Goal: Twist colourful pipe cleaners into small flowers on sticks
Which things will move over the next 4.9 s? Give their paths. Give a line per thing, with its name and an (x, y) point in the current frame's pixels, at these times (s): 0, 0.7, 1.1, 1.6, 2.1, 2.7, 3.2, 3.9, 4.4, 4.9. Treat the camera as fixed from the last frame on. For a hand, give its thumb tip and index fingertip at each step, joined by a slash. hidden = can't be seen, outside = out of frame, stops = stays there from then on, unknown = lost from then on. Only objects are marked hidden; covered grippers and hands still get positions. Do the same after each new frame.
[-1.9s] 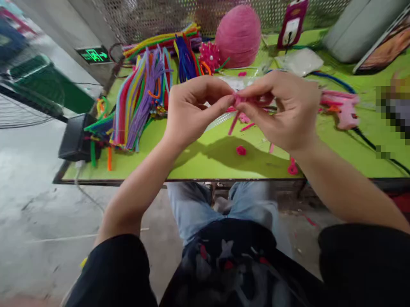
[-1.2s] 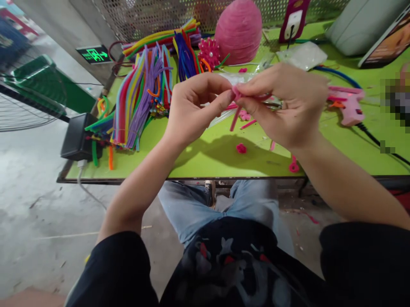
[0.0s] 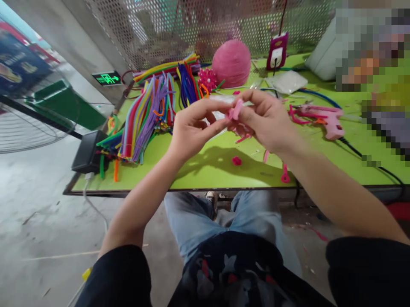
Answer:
pink pipe cleaner flower: (233, 114) (229, 113) (230, 118) (231, 123) (232, 127) (230, 116) (233, 124) (225, 111) (221, 123) (220, 124)
left hand: (240, 122)/(230, 111) (236, 123)/(227, 113) (233, 127)/(228, 117) (233, 140)/(226, 125) (235, 145)/(227, 130) (232, 117)/(224, 117) (239, 123)/(231, 128) (229, 97)/(221, 122) (229, 98)/(217, 131) (228, 96)/(212, 129)
right hand: (229, 108)/(232, 108) (224, 117)/(235, 118) (223, 125)/(231, 123) (226, 130)/(233, 130) (230, 132)/(242, 132) (237, 114)/(226, 98) (241, 122)/(226, 120) (237, 112)/(228, 116) (228, 128)/(218, 127) (226, 126)/(219, 119)

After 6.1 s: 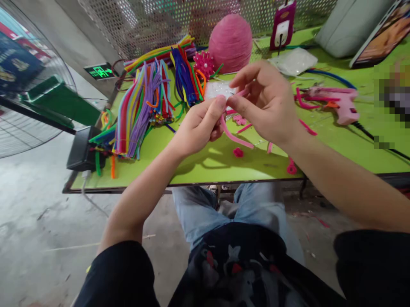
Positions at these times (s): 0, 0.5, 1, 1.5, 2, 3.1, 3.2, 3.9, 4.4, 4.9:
pink pipe cleaner flower: (224, 115) (224, 116) (227, 117) (220, 112) (228, 103) (222, 101) (222, 101) (223, 107) (226, 115) (220, 114)
left hand: (230, 85)/(216, 126) (230, 88)/(215, 125) (230, 114)/(217, 136) (234, 79)/(209, 122) (228, 83)/(213, 125) (222, 74)/(212, 121) (222, 74)/(210, 120) (230, 108)/(215, 117) (234, 115)/(216, 124) (224, 89)/(212, 120)
right hand: (223, 96)/(232, 93) (227, 113)/(227, 109) (231, 114)/(233, 112) (222, 122)/(216, 108) (234, 100)/(228, 106) (229, 101)/(224, 107) (228, 103)/(220, 110) (215, 116)/(228, 119) (209, 108)/(231, 122) (221, 113)/(229, 117)

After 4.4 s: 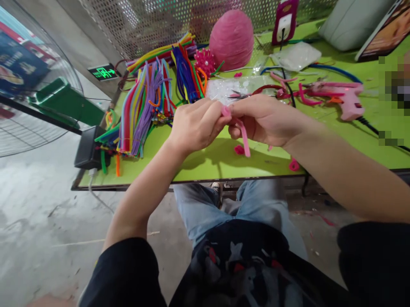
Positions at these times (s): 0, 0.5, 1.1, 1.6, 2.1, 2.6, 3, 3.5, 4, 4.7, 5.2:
pink pipe cleaner flower: (227, 113) (221, 112) (227, 110) (228, 92) (225, 110) (230, 99) (231, 98) (234, 108) (228, 105) (226, 110) (224, 107)
left hand: (234, 112)/(217, 122) (225, 87)/(213, 118) (226, 96)/(222, 110) (232, 88)/(222, 101) (225, 107)/(219, 116) (236, 97)/(226, 111) (235, 95)/(226, 113) (238, 110)/(229, 109) (237, 91)/(227, 104) (234, 85)/(226, 116) (231, 83)/(224, 107)
right hand: (210, 106)/(232, 120) (222, 111)/(229, 115) (219, 109)/(231, 117) (218, 90)/(237, 108) (216, 106)/(233, 120) (227, 105)/(241, 108) (227, 102)/(238, 103) (232, 109)/(240, 116) (223, 111)/(233, 110) (235, 106)/(235, 112) (217, 108)/(232, 113)

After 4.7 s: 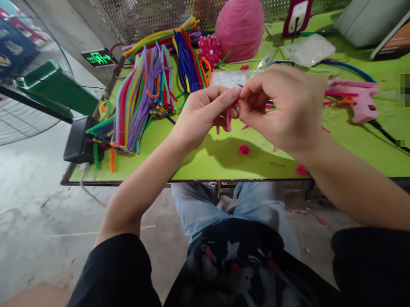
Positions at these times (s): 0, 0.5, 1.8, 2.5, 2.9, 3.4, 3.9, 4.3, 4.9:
pink pipe cleaner flower: (233, 105) (231, 102) (233, 94) (242, 92) (244, 103) (243, 107) (245, 106) (242, 107) (239, 100)
left hand: (244, 76)/(233, 112) (241, 73)/(229, 101) (239, 74)/(226, 102) (242, 98)/(236, 96) (248, 113)/(239, 108) (248, 115)/(238, 116) (250, 105)/(237, 121) (247, 97)/(233, 122) (252, 87)/(228, 115)
right hand: (243, 101)/(243, 107) (223, 102)/(239, 108) (220, 101)/(243, 104) (230, 100)/(246, 106) (237, 114)/(247, 119) (242, 113)/(253, 114) (234, 116)/(258, 113) (241, 113)/(253, 121) (236, 111)/(252, 122)

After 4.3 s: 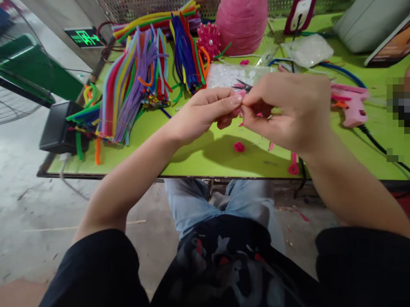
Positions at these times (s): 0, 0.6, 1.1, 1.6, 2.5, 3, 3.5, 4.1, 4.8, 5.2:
pink pipe cleaner flower: (240, 101) (238, 93) (245, 97) (242, 104) (248, 99) (247, 90) (247, 94) (248, 92) (248, 91) (248, 95)
left hand: (246, 91)/(230, 118) (253, 80)/(226, 110) (255, 115)/(239, 112) (255, 107)/(240, 109) (270, 107)/(238, 121) (257, 99)/(230, 110) (260, 97)/(231, 111) (261, 84)/(231, 112) (269, 88)/(230, 110) (260, 89)/(231, 107)
right hand: (239, 108)/(251, 118) (234, 106)/(250, 118) (237, 87)/(249, 106) (239, 96)/(245, 98) (241, 104)/(251, 105) (240, 90)/(252, 107) (235, 105)/(248, 104) (236, 107)/(254, 120) (234, 81)/(259, 111) (245, 83)/(258, 111)

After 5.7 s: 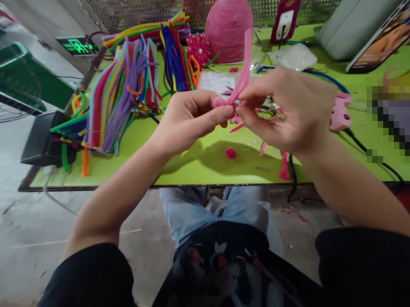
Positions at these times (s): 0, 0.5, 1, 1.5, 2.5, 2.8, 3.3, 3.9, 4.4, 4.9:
pink pipe cleaner flower: (227, 103) (230, 118) (234, 119) (229, 99) (229, 101) (230, 99) (234, 112) (231, 103) (229, 109) (229, 111)
left hand: (245, 116)/(226, 123) (246, 135)/(225, 130) (241, 127)/(214, 129) (234, 111)/(217, 107) (229, 118)/(222, 109) (235, 111)/(218, 111) (237, 122)/(227, 115) (238, 114)/(225, 121) (231, 119)/(223, 121) (236, 107)/(220, 123)
right hand: (228, 111)/(236, 109) (221, 104)/(225, 104) (227, 122)/(236, 131) (227, 114)/(234, 126) (227, 103)/(240, 110) (216, 108)/(238, 113) (218, 119)/(238, 122) (223, 111)/(239, 115) (210, 121)/(233, 129) (225, 116)/(238, 121)

